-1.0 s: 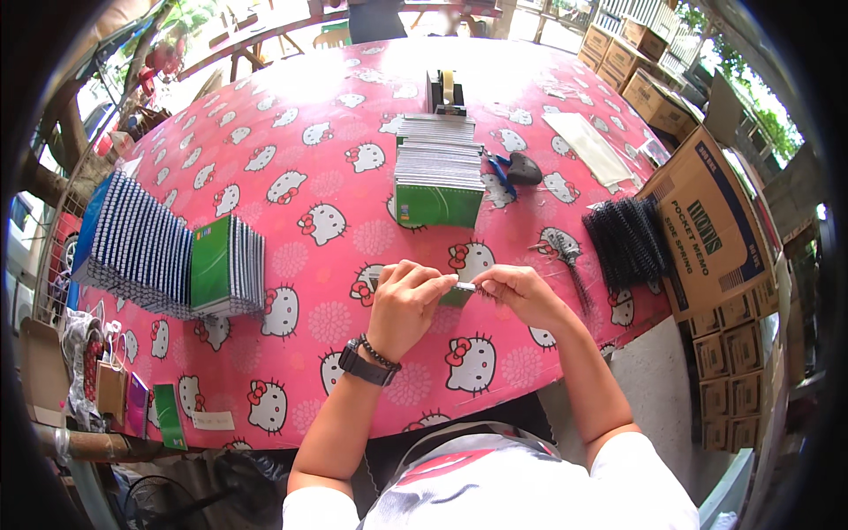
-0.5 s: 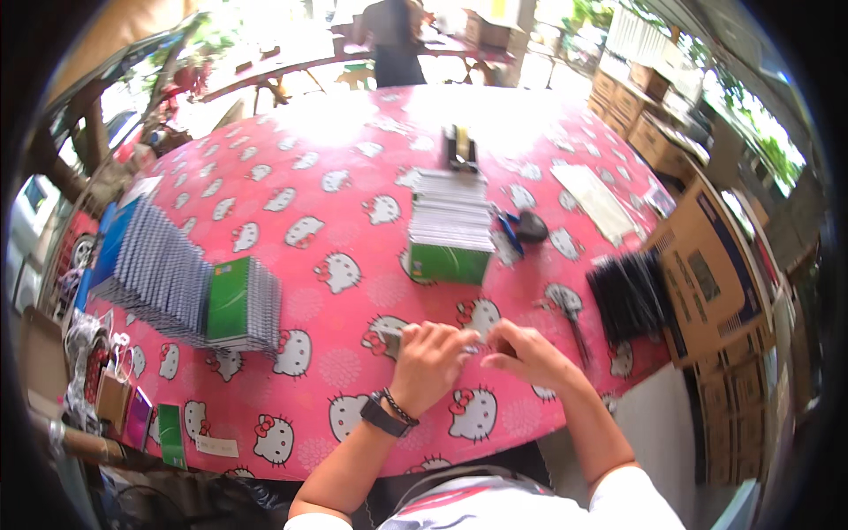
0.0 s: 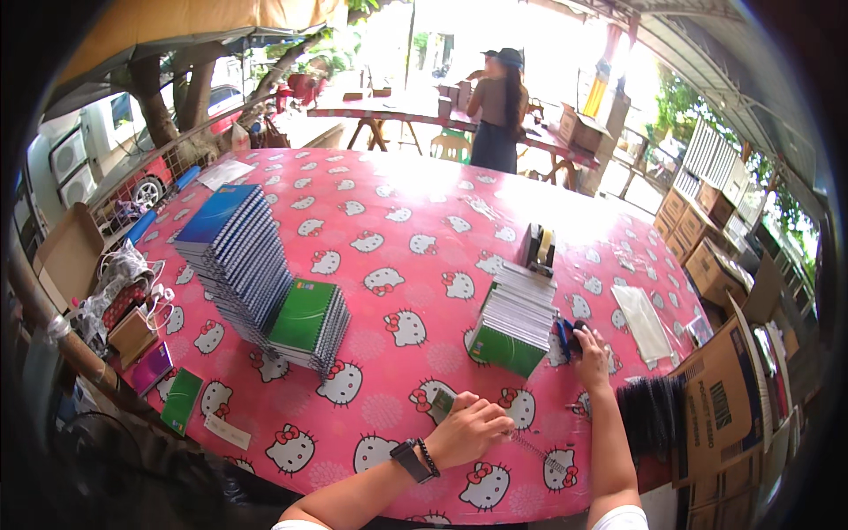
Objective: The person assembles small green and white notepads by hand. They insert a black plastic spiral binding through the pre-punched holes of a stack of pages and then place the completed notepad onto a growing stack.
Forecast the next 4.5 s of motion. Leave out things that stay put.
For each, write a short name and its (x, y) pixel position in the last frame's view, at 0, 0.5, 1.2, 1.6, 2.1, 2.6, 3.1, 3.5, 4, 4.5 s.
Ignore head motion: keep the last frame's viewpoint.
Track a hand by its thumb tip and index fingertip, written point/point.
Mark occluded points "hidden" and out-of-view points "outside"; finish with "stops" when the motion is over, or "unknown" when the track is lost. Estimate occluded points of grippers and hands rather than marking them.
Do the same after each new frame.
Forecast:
small green notepad: (464, 416) (467, 414) (471, 418) (474, 422) (476, 424) (478, 419) (480, 423) (476, 425) (463, 417) (463, 424)
black plastic spiral binding: (537, 450) hidden hidden (513, 446) (512, 448) (504, 427) (485, 418) (479, 426) (469, 415) (463, 413)
black rounded rubber pad: (580, 337) (546, 422) (543, 415) (528, 429) (522, 425) (518, 411) (508, 403) (496, 405) (529, 402) (529, 402)
left hand: (509, 438)/(509, 426) (511, 436)/(510, 426) (498, 436)/(495, 425) (488, 437)/(480, 423) (488, 436)/(502, 401) (472, 407)/(478, 361) (458, 401)/(469, 387) (458, 405)/(470, 389) (457, 416)/(463, 405) (457, 415)/(462, 407)
right hand: (581, 352)/(582, 329) (552, 410)/(558, 396) (533, 432)/(546, 404) (563, 429)/(527, 422) (541, 426)/(516, 418) (530, 413)/(512, 404) (515, 405)/(504, 396) (488, 411)/(487, 398) (470, 423)/(475, 405) (476, 423)/(475, 407)

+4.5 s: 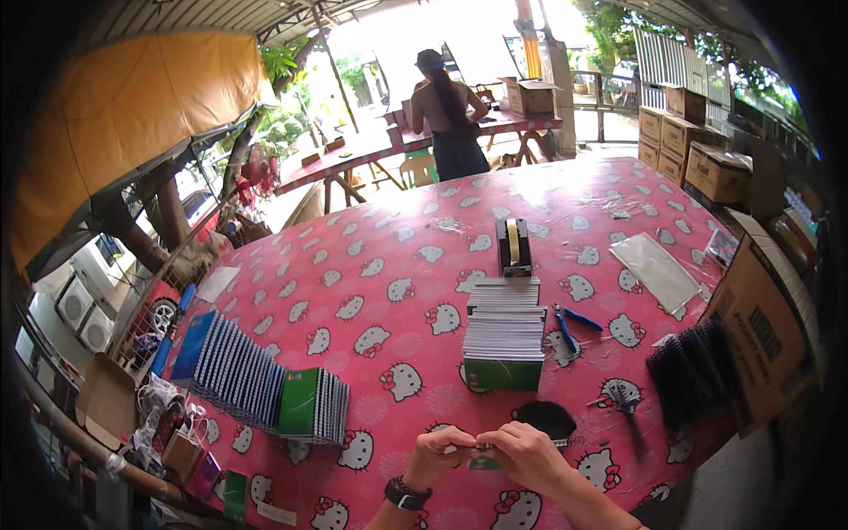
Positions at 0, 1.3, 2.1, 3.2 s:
small green notepad: (477, 458) (475, 467) (256, 375) (297, 387)
left hand: (473, 449)/(474, 441) (468, 451)/(446, 430) (236, 374)/(235, 365) (321, 403)/(336, 378)
right hand: (489, 455)/(480, 441) (478, 453)/(479, 448) (484, 430)/(479, 418) (467, 454)/(463, 449)

